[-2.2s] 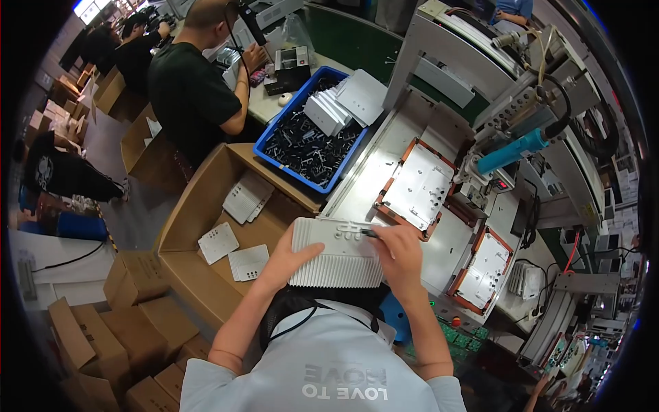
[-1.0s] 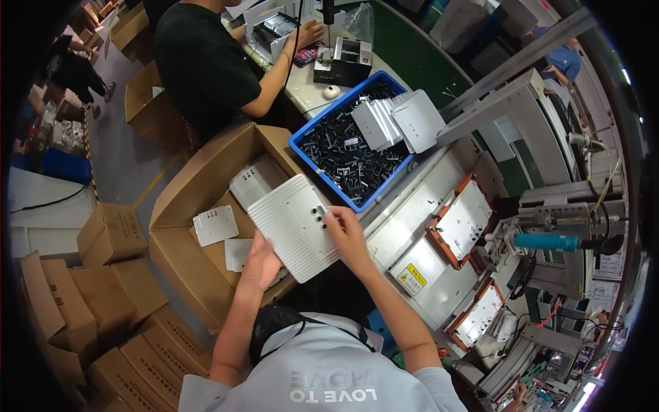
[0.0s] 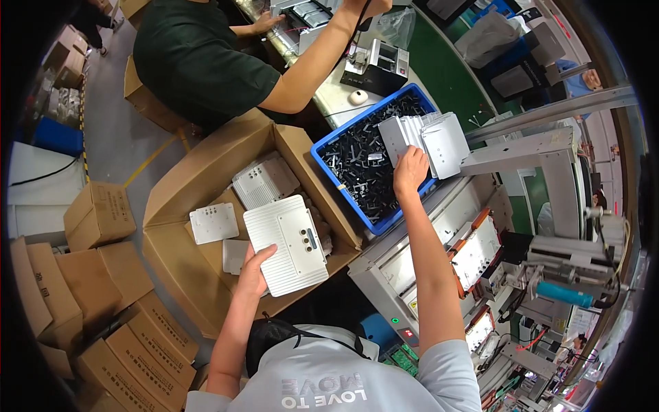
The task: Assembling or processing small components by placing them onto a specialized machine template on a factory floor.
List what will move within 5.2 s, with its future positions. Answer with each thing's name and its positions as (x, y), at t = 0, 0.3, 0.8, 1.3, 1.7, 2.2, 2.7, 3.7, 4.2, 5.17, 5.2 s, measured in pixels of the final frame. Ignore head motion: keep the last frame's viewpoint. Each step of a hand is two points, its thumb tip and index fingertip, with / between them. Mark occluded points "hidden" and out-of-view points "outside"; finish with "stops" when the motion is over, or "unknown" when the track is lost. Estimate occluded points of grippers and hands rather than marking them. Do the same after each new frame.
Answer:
white ribbed plastic housing: (286, 245) (292, 246) (293, 257) (306, 263) (361, 309) (410, 330) (433, 344) (444, 341) (450, 341) (471, 344) (470, 343)
small black clip: (312, 239) (317, 238) (319, 251) (335, 268) hidden hidden hidden hidden hidden hidden hidden
small white cover plate: (392, 141) (396, 141) (390, 139) (352, 225) (381, 335) (411, 336) (429, 347) (437, 343) (445, 344) hidden hidden
white plastic housing: (479, 332) (479, 332) (479, 332) (479, 332) (479, 332) (479, 332) (479, 332) (473, 336) (479, 339) (487, 345) (487, 345)
left hand: (273, 247)/(269, 230) (278, 246)/(274, 229) (279, 256)/(275, 240) (296, 250)/(298, 230) (365, 296)/(368, 274) (402, 320)/(402, 297) (431, 332)/(429, 314) (443, 331)/(442, 317) (449, 329)/(446, 317) (452, 344)/(465, 355) (451, 344)/(465, 353)
right hand: (402, 154)/(409, 150) (404, 154)/(413, 149) (391, 149)/(400, 129) (379, 236)/(371, 197) (386, 336)/(364, 326) (467, 347)/(480, 336) (453, 356)/(453, 353) (468, 343)/(469, 343) (479, 353)/(472, 357) (475, 352)/(473, 346) (474, 351)/(472, 344)

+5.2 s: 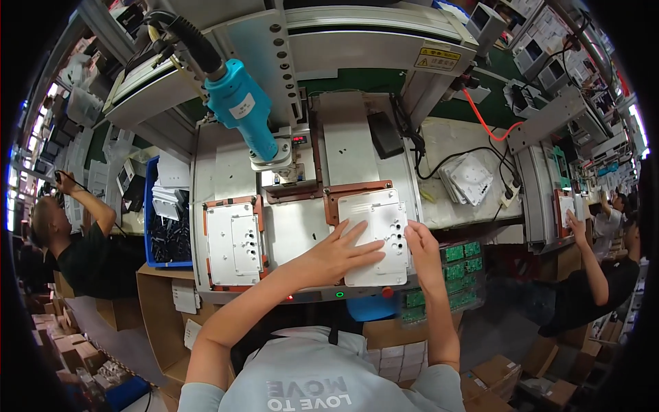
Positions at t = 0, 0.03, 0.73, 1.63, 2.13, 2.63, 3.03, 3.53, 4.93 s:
white ribbed plastic housing: (373, 238) (372, 237) (362, 231) (366, 231) (339, 227) stops
white ribbed plastic housing: (208, 340) (208, 340) (208, 340) (208, 340) (208, 340) (230, 335) (229, 336) (227, 335) (236, 340)
left hand: (347, 263)/(382, 255) (350, 263)/(382, 252) (359, 261)/(373, 241) (354, 257)/(369, 239) (189, 267)/(187, 256) (231, 337)/(229, 336) (240, 334)/(240, 332) (240, 332)/(239, 328) (250, 345)/(247, 339)
right hand: (409, 231)/(402, 224) (407, 230)/(401, 223) (405, 205)/(404, 202) (390, 265)/(392, 259) (374, 283)/(378, 276) (301, 299)/(308, 298) (357, 291)/(355, 294) (361, 290)/(360, 292) (278, 221)/(289, 212)

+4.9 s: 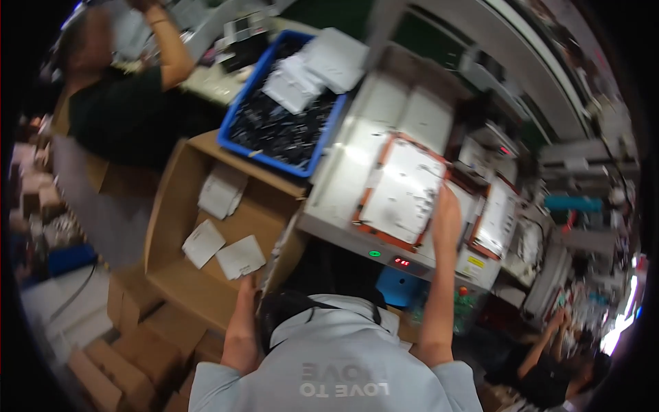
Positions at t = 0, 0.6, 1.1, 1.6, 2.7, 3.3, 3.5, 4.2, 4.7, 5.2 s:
white plastic housing: (405, 192) (428, 200) (498, 285) (531, 256) (537, 250) stops
white ribbed plastic housing: (241, 257) (256, 252) (254, 263) (236, 275) (325, 278) (242, 242) (237, 231) (241, 199) (242, 211) (250, 218)
small black clip: hidden hidden hidden hidden hidden hidden hidden (258, 177) (251, 192) (262, 198)
left hand: (256, 270)/(253, 263) (257, 253)/(244, 238) (255, 259)/(244, 244) (235, 277)/(233, 274) (290, 290)/(289, 277) (214, 250)/(218, 241) (214, 240)/(216, 232) (225, 215)/(222, 204) (218, 221)/(222, 213) (223, 224)/(227, 214)
right hand: (440, 192)/(442, 188) (447, 221)/(460, 219) (506, 304)/(504, 294) (522, 272)/(528, 269) (378, 242)/(375, 222) (305, 122)/(307, 117) (305, 114)/(307, 111) (260, 179)/(266, 172) (307, 97)/(314, 84) (281, 111)/(298, 91)

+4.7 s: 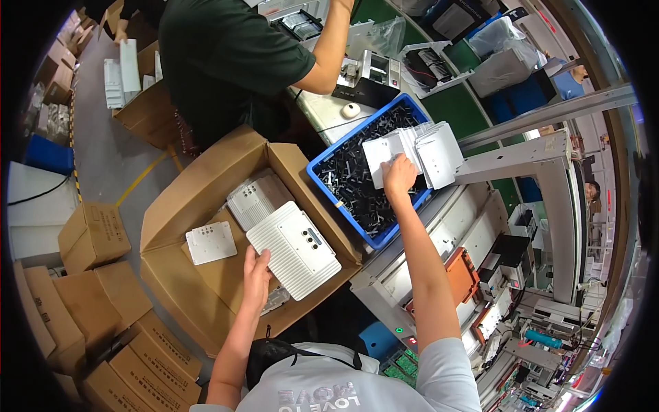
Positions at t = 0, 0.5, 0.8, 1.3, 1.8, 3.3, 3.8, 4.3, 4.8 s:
white ribbed plastic housing: (293, 250) (300, 262) (298, 263) (352, 292) (416, 333) (439, 288) (440, 288) (447, 292) (456, 284)
small black clip: (314, 237) (322, 248) (318, 249) hidden hidden hidden hidden hidden hidden
small white cover plate: (382, 161) (370, 156) (375, 155) (373, 295) (425, 335) hidden hidden hidden hidden
left hand: (266, 250)/(269, 241) (270, 257)/(273, 244) (266, 259)/(268, 245) (325, 273)/(327, 256) (399, 314)/(402, 296) (424, 311)/(446, 291) (426, 310)/(447, 291) (433, 311)/(452, 293) (265, 247)/(266, 240)
right hand: (387, 164)/(399, 156) (359, 164)/(383, 154) (374, 173)/(377, 162) (383, 279)/(383, 264) (424, 322)/(447, 297) (469, 288)/(470, 278) (459, 294)/(464, 287) (418, 330)/(428, 325) (389, 326)/(391, 330)

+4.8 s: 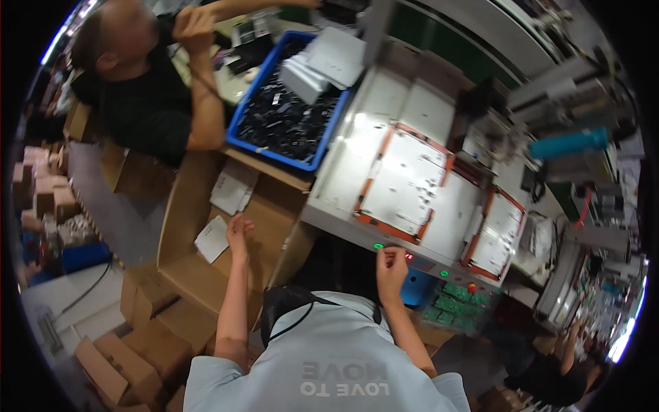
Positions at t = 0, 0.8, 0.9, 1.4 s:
white ribbed plastic housing: (213, 239) (222, 245) stops
left hand: (242, 219)/(243, 213) (219, 248)/(225, 248) (222, 249)/(227, 249) (221, 253)/(223, 254)
right hand: (381, 249)/(387, 252) (324, 258)/(331, 257) (303, 225)/(307, 222) (295, 128)/(297, 120)

